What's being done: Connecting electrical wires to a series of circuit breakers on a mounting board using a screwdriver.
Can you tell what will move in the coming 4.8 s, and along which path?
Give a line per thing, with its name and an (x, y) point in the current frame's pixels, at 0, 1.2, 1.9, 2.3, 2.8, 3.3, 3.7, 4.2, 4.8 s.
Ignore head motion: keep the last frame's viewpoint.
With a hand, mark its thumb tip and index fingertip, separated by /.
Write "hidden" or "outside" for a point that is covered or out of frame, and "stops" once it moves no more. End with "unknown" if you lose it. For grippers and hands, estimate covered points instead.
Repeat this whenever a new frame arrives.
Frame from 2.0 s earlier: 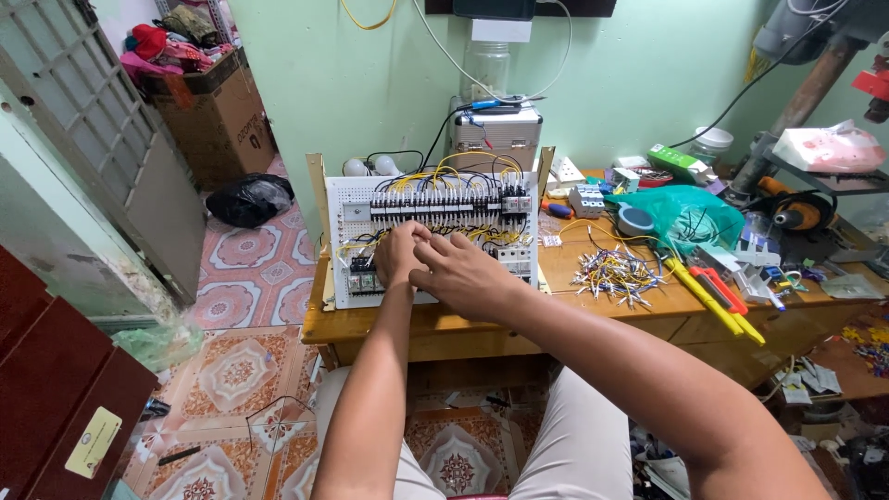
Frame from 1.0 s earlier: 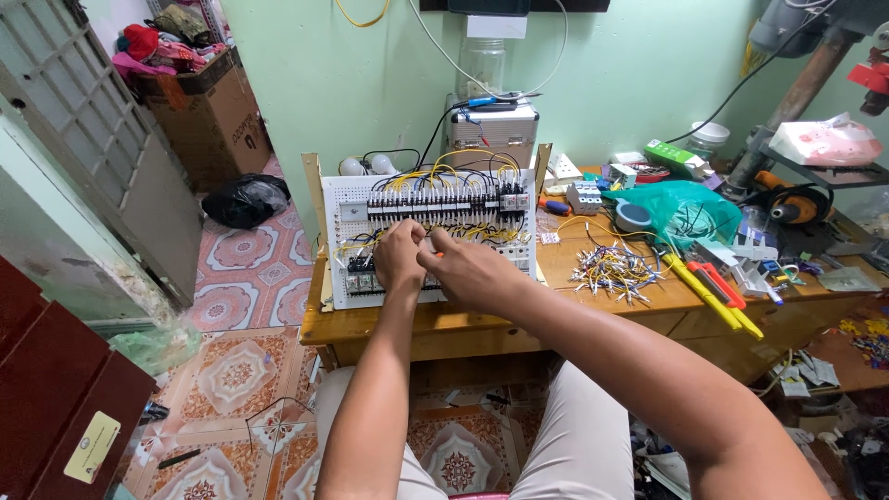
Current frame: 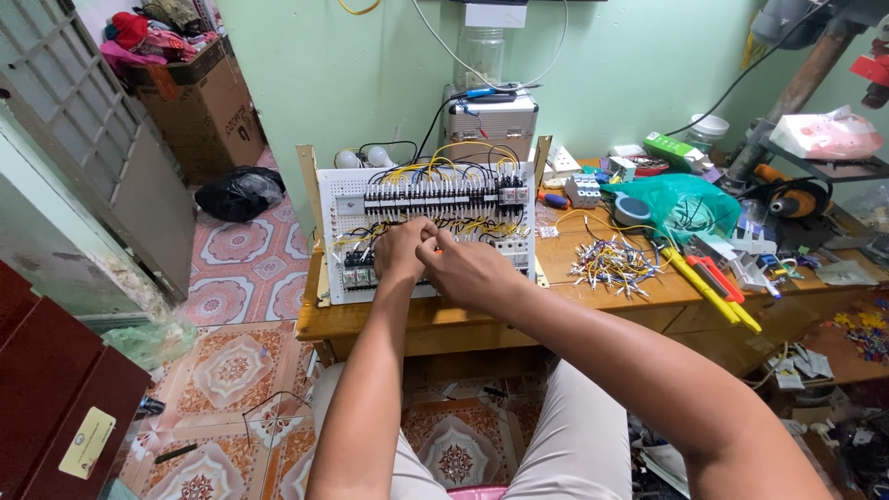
right hand: (434, 270)/(430, 251) (440, 266)/(430, 257) (460, 254)/(463, 245) (460, 261)/(461, 252) (435, 278)/(426, 262) (440, 275)/(424, 260) (442, 284)/(427, 261) (438, 274)/(431, 262) (449, 266)/(445, 252)

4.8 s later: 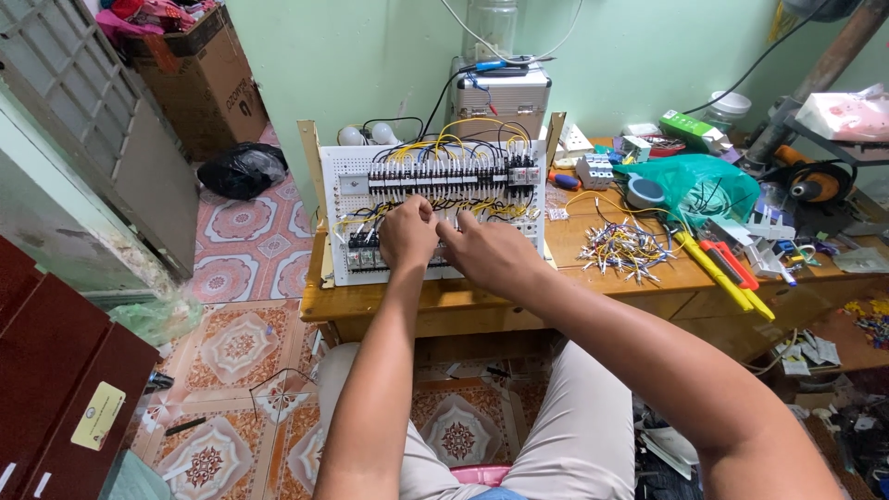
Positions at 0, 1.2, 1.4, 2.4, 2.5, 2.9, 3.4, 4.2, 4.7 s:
left hand: (430, 219)/(432, 218) (444, 222)/(450, 218) stops
right hand: (455, 248)/(451, 233) (457, 251)/(458, 243) (455, 250)/(463, 240) (455, 243)/(467, 234) (454, 246)/(470, 233) (450, 248)/(452, 237) (450, 247)/(460, 239) (463, 247)/(469, 231) (443, 248)/(461, 240)

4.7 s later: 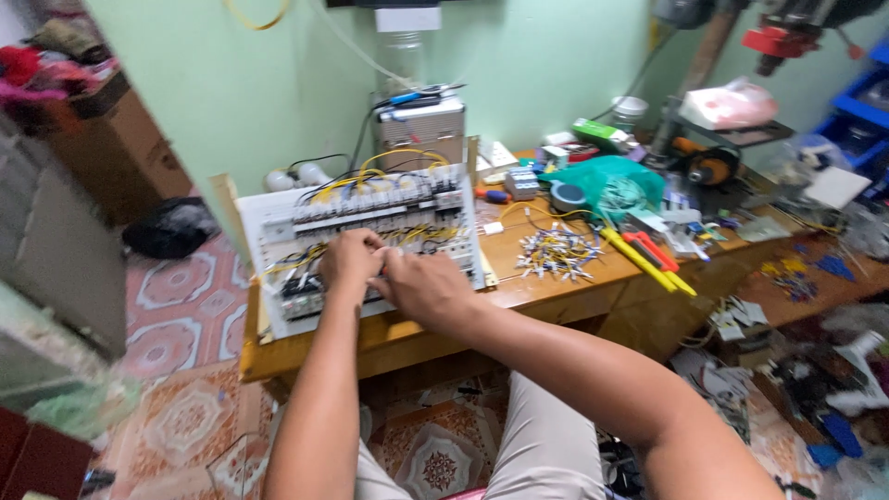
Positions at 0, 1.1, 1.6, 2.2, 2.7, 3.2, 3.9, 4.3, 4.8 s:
screwdriver with orange and blue handle: hidden hidden hidden (386, 266) hidden hidden hidden hidden (507, 368)
right hand: (375, 282)/(394, 270) (369, 302)/(359, 284) (389, 289)/(367, 255) (389, 280)/(378, 264) (391, 275)/(387, 262) (398, 282)/(389, 271) (389, 275)/(379, 262) (402, 274)/(401, 268) (523, 355)/(526, 360)

